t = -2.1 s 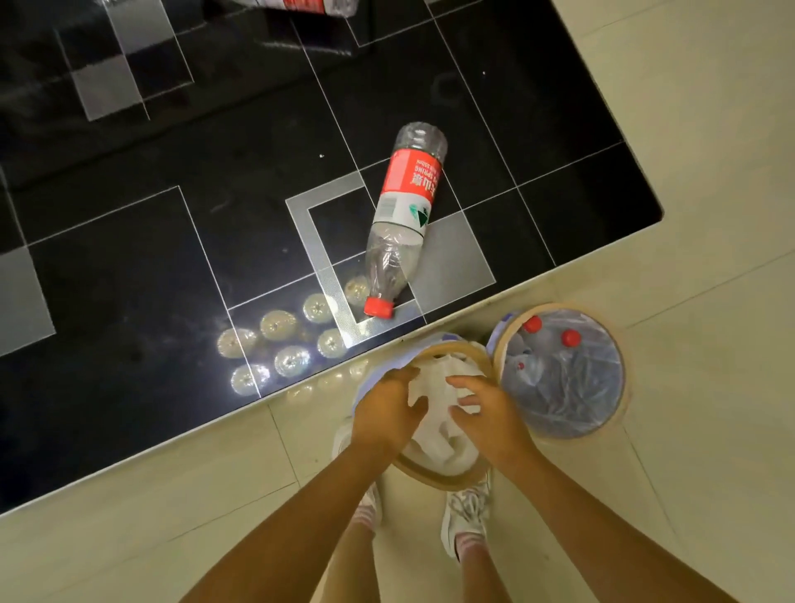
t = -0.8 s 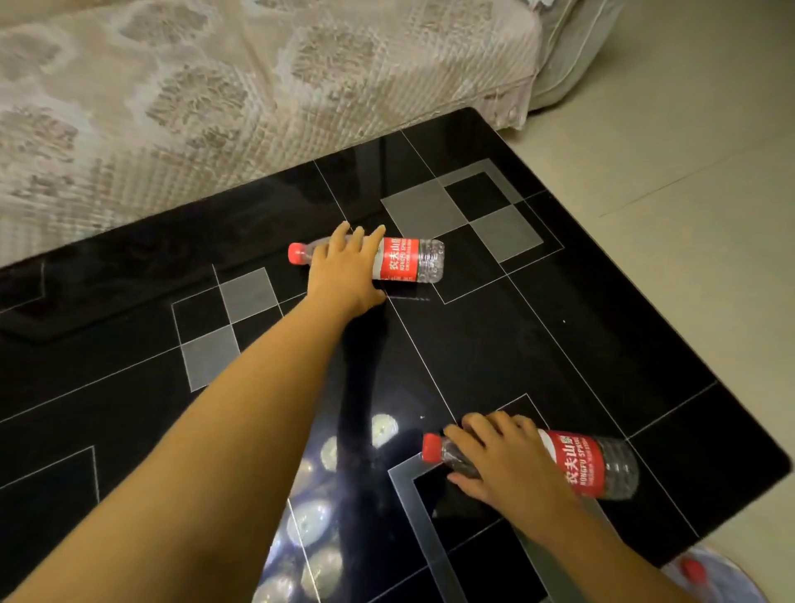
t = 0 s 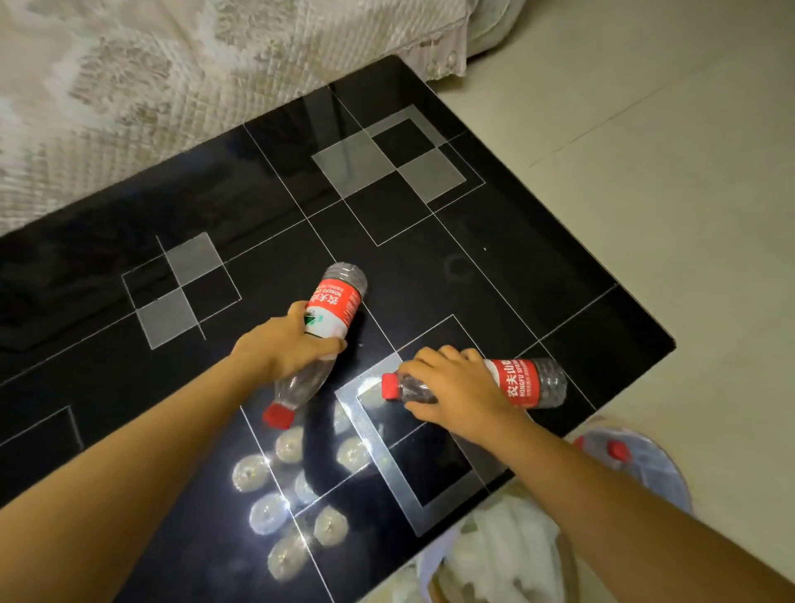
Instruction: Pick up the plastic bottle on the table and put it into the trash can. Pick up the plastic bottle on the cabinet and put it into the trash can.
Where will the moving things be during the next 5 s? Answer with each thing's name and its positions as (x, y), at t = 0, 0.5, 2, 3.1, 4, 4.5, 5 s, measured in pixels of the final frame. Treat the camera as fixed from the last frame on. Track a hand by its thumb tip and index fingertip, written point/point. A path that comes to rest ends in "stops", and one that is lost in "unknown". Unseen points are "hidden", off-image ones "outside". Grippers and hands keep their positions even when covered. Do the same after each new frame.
red-capped plastic water bottle: (478, 383) (665, 491) (621, 481) (630, 492) stops
red-capped plastic water bottle: (318, 342) (494, 467) (578, 495) (598, 493) stops
left hand: (348, 343)/(308, 309) (584, 495)/(529, 442) (571, 487)/(572, 479) outside unknown
right hand: (406, 398)/(399, 361) (626, 490)/(622, 446) (655, 502)/(639, 479) outside unknown

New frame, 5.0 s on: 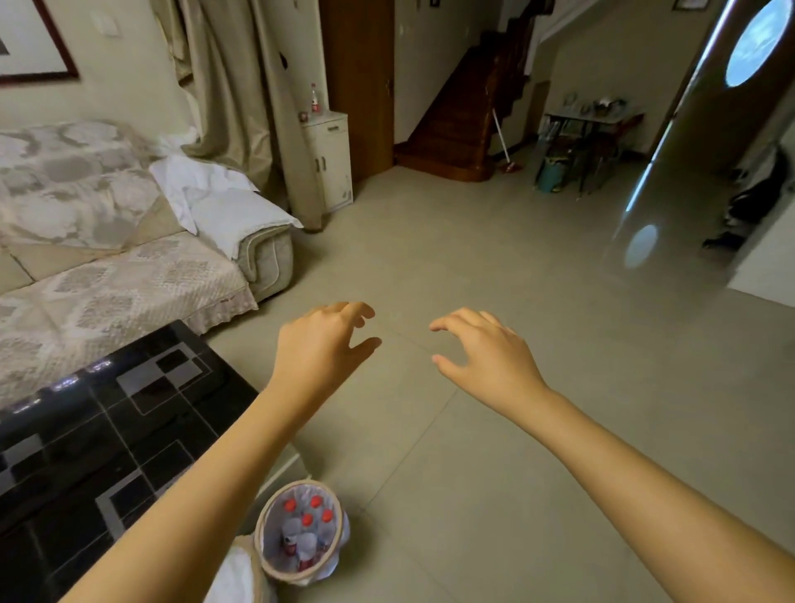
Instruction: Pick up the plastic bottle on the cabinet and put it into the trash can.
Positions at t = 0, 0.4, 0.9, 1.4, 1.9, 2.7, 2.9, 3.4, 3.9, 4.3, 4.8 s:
left hand: (380, 338)/(372, 312) (427, 272)/(419, 255) (418, 196)/(412, 185) (426, 158)/(420, 149) (409, 143)/(403, 138) (395, 109)/(390, 109) (388, 106)/(384, 106) (367, 102)/(363, 104) (370, 90)/(367, 92) (357, 92)/(353, 94) (336, 90)/(333, 92)
right hand: (434, 354)/(430, 326) (482, 277)/(478, 261) (463, 200)/(462, 191) (461, 164)/(460, 158) (438, 144)/(436, 140) (412, 114)/(411, 112) (405, 111)/(404, 111) (382, 101)/(382, 102) (380, 90)/(380, 93) (368, 91)/(366, 92) (347, 87)/(346, 90)

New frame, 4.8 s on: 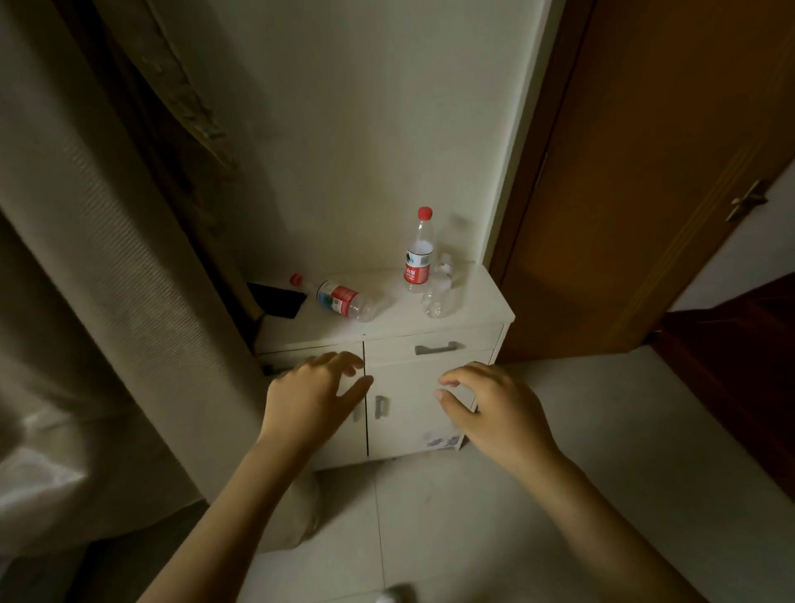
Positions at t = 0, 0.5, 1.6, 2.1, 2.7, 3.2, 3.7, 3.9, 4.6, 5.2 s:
red-capped plastic water bottle: (335, 297) (335, 297) (336, 286) (343, 262) (380, 289) (381, 505) hidden hidden hidden hidden
red-capped plastic water bottle: (420, 252) (420, 252) (413, 247) (395, 241) (405, 276) (426, 439) outside hidden hidden hidden
left hand: (372, 377)/(363, 364) (372, 307)/(364, 303) (361, 294)/(317, 271) (365, 264)/(322, 252) (388, 263)/(347, 270) (383, 447)/(305, 493) unknown
right hand: (439, 390)/(441, 384) (431, 285)/(431, 282) (403, 247)/(401, 211) (386, 231)/(380, 194) (381, 243)/(362, 227) (378, 440)/(337, 439) unknown

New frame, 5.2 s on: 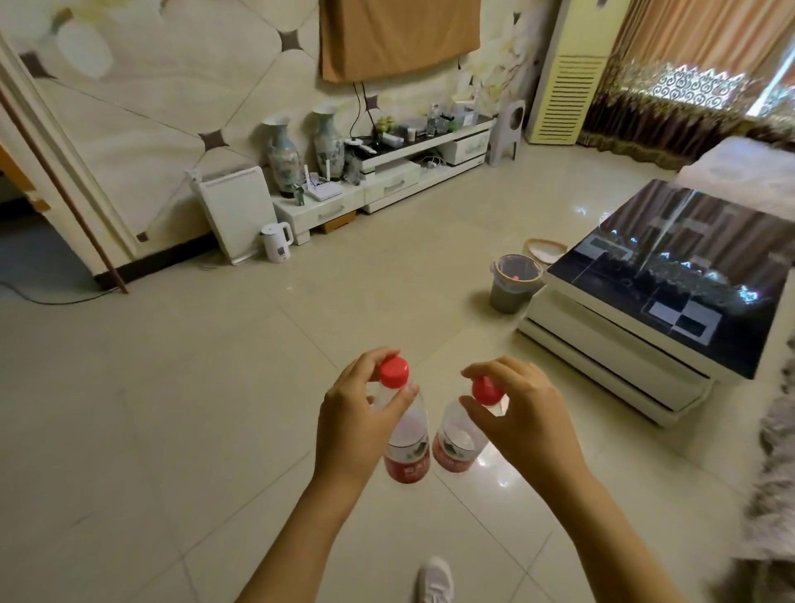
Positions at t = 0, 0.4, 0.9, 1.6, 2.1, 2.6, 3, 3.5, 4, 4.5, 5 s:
red-capped plastic water bottle: (404, 429) (431, 284) (435, 213) (483, 167) (513, 183) (516, 227) (510, 259) (505, 268) stops
red-capped plastic water bottle: (466, 428) (476, 289) (471, 221) (504, 186) (530, 193) (529, 234) (525, 266) (522, 278) stops
left hand: (416, 388)/(398, 349) (441, 260)/(430, 238) (443, 196)/(439, 183) (489, 157)/(489, 148) (514, 179)/(516, 170) (517, 225)/(520, 219) (511, 257)/(513, 254) (506, 266)/(508, 264) (508, 264)/(510, 266) (517, 250)/(518, 251) (548, 191)/(548, 191)
right hand: (460, 406)/(464, 378) (470, 266)/(470, 245) (466, 196)/(469, 179) (504, 163)/(508, 155) (533, 177)/(536, 171) (530, 225)/(533, 218) (526, 256)/(527, 253) (526, 269)/(527, 267) (526, 264)/(527, 264) (529, 245)/(531, 243) (550, 195)/(553, 193)

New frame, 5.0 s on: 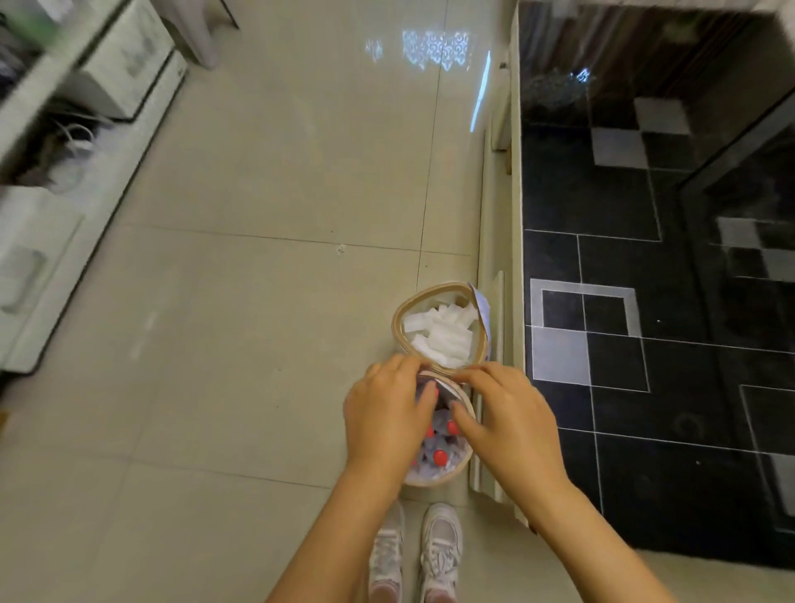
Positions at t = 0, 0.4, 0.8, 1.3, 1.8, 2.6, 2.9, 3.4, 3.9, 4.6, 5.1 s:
left hand: (431, 382)/(426, 370) (526, 427)/(526, 390) unknown
right hand: (453, 405)/(452, 383) (561, 506)/(583, 442) unknown

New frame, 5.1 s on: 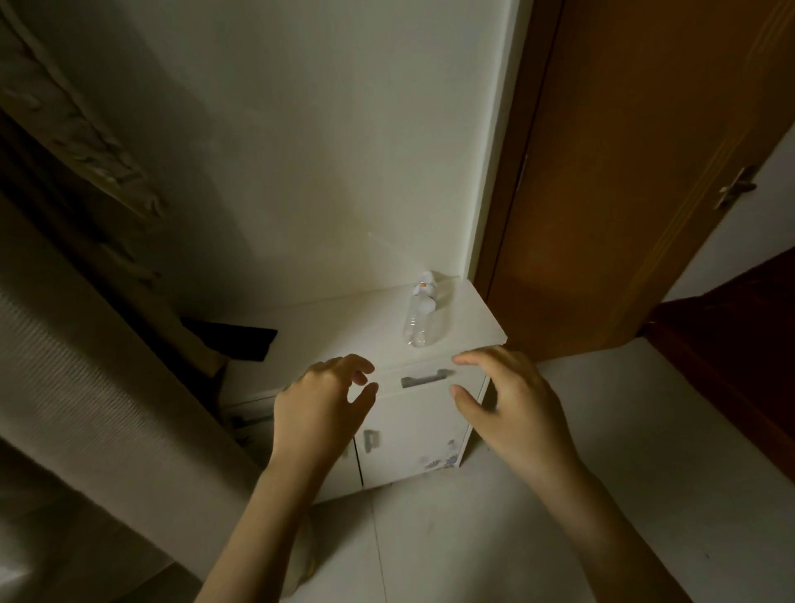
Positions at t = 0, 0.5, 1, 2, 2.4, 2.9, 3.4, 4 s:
white-capped clear plastic bottle: (421, 312) (421, 312) (416, 309) (377, 297) (305, 461) hidden hidden hidden
left hand: (376, 386)/(373, 371) (376, 311)/(370, 298) (362, 290)/(357, 282) (331, 360)/(322, 353) outside unknown
right hand: (453, 390)/(455, 362) (424, 310)/(425, 296) (406, 294)/(415, 282) (371, 311)/(364, 262) (303, 497)/(259, 421) unknown

